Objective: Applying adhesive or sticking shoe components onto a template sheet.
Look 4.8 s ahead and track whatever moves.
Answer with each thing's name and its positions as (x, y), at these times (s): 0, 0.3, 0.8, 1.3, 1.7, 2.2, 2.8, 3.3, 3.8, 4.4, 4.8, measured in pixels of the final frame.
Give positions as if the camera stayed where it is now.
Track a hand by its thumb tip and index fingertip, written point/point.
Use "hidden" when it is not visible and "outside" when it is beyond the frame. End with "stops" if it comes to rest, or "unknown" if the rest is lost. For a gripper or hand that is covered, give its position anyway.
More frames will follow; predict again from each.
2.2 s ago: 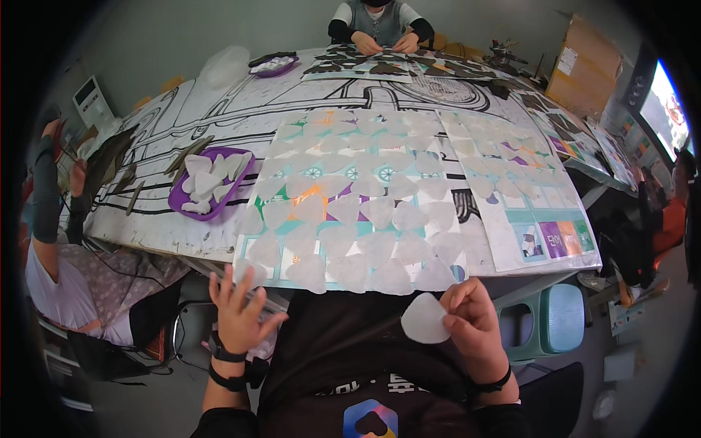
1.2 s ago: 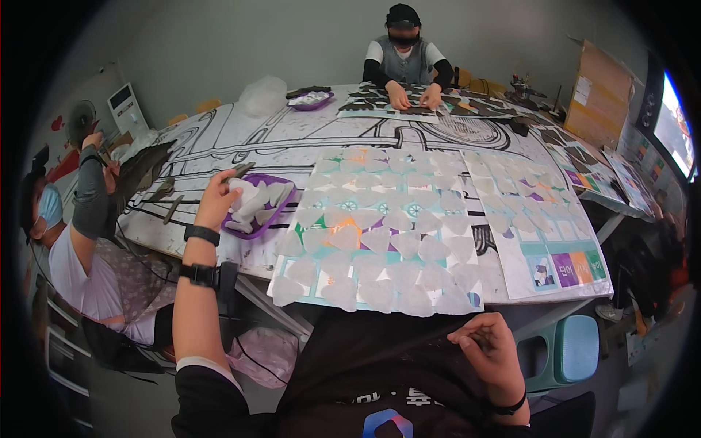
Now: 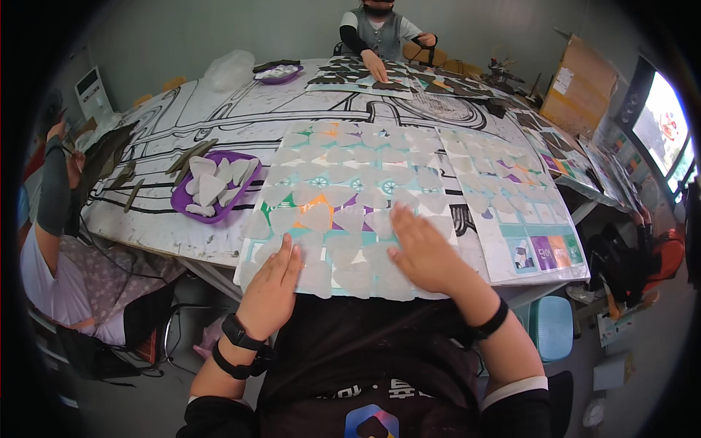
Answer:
left hand: (286, 282)/(295, 248) (284, 286)/(296, 250) (290, 284)/(298, 251) (288, 286)/(296, 252) (314, 296)/(314, 253) (422, 310)/(410, 256) (276, 253)/(265, 221) (304, 221)/(298, 196) (337, 205)/(335, 177) (420, 225)/(418, 195) (430, 196)/(432, 167)
right hand: (393, 251)/(396, 215) (390, 232)/(393, 198) (410, 230)/(415, 197) (427, 250)/(430, 219) (413, 275)/(416, 240) (435, 280)/(440, 252) (431, 280)/(439, 253) unknown

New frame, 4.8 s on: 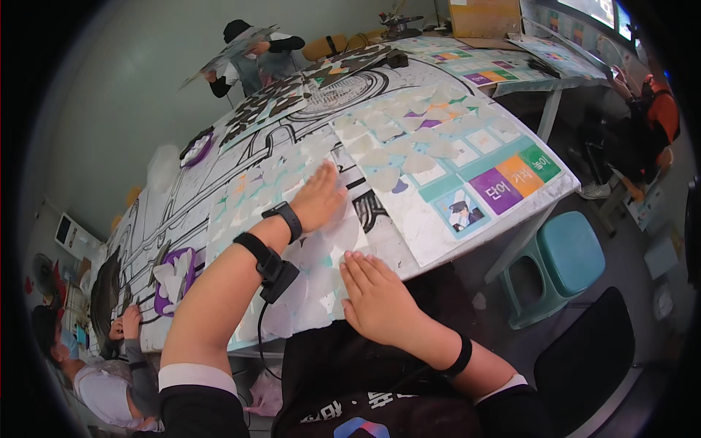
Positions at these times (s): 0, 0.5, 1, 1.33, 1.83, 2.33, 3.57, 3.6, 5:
left hand: (341, 199)/(333, 168) (325, 165)/(318, 151) (322, 170)/(322, 153) (299, 164)/(295, 150) (290, 202)/(288, 179) (274, 223)/(274, 193) (239, 235)/(242, 213) (241, 241)/(245, 221) (280, 186)/(277, 169)

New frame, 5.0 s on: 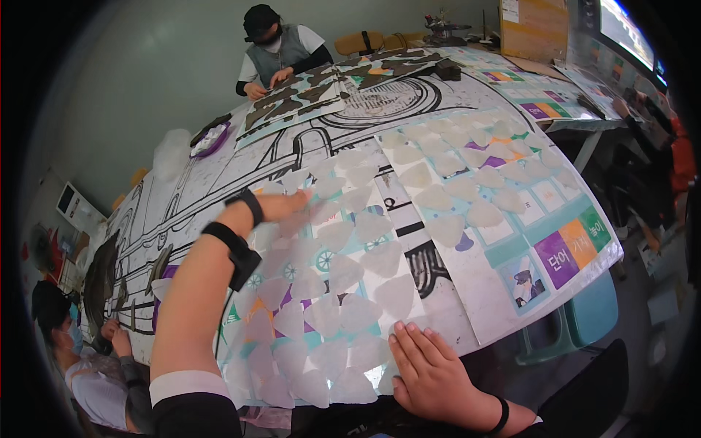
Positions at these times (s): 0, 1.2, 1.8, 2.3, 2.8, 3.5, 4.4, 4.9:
template sheet covered with white fabric pieces: (307, 279) (307, 279) (307, 279) (320, 286) (324, 283) (310, 201) (309, 205) (305, 193)
left hand: (310, 204)/(305, 179) (249, 305)/(249, 273) (199, 391)/(205, 381) (240, 412)/(234, 393) (240, 402)/(229, 380) (245, 398)/(227, 378) (242, 417)/(223, 397) (245, 427)/(220, 407)
right hand: (400, 379)/(399, 341) (407, 378)/(404, 338) (464, 355)/(470, 349) (460, 374)/(453, 365) (458, 373)/(451, 350) (473, 370)/(482, 341) (499, 376)/(515, 345) (506, 383)/(525, 350)

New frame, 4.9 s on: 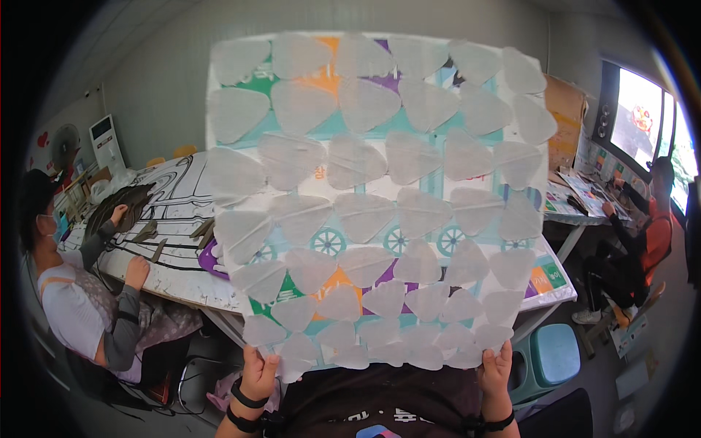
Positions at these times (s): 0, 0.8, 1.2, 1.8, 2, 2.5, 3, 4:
template sheet covered with white fabric pieces: (375, 210) (373, 225) (374, 217) (375, 238) (374, 233) (375, 292) (372, 294) (355, 293)
left hand: (275, 358)/(261, 333) (275, 349)/(268, 328) (275, 345)/(266, 324) (284, 346)/(280, 331) (285, 346)/(280, 332) (284, 352)/(283, 338) (284, 356)/(283, 343) (298, 386)/(331, 373)
right hand: (488, 347)/(500, 325) (481, 342)/(489, 323) (481, 342)/(487, 323) (474, 343)/(476, 328) (478, 343)/(483, 327) (484, 333)/(497, 309) (365, 295)/(358, 280) (457, 351)/(445, 354)

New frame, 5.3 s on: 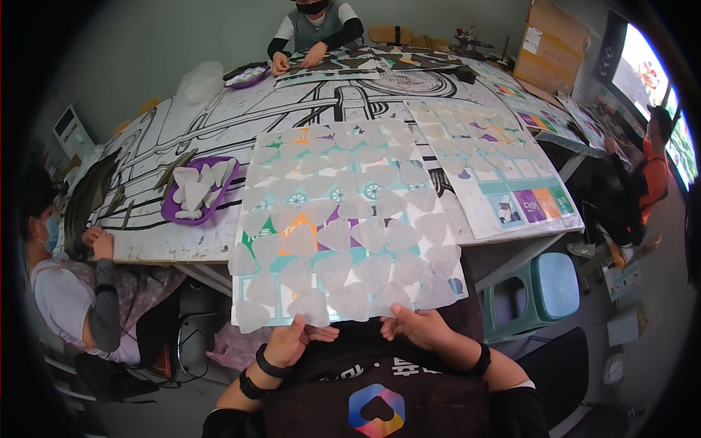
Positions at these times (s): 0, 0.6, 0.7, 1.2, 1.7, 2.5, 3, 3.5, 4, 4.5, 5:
template sheet covered with white fabric pieces: (341, 215) (341, 214) (343, 214) (338, 211) (333, 133) (626, 224) (650, 250) (618, 264) (619, 255) hidden hidden
left hand: (293, 314)/(323, 309) (254, 314)/(285, 294) (238, 309)/(257, 290) (247, 306)/(250, 289) (243, 300)/(246, 272) (299, 306)/(289, 261) (301, 306)/(291, 262) (297, 308)/(290, 267) (303, 307)/(296, 268) (307, 310)/(303, 270) (307, 314)/(300, 272)
right hand: (393, 308)/(382, 320) (445, 296)/(423, 298) (443, 298)/(426, 299) (448, 277)/(440, 252) (472, 289)/(475, 244) (603, 279)/(614, 278) (659, 245)/(670, 243) (592, 301)/(600, 303) (609, 286)/(619, 284) unknown

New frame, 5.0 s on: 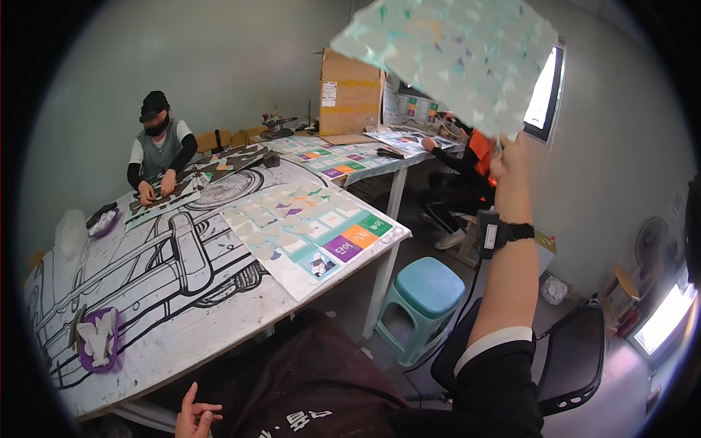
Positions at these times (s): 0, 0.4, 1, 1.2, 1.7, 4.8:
template sheet covered with white fabric pieces: (458, 55) (456, 225) (494, 136) (518, 54) (494, 170) (497, 219)
right hand: (506, 136)/(516, 124) (475, 262)/(478, 256) (521, 190)/(531, 177) (549, 138)/(561, 128) (508, 231)/(515, 224) (518, 247)/(523, 233)

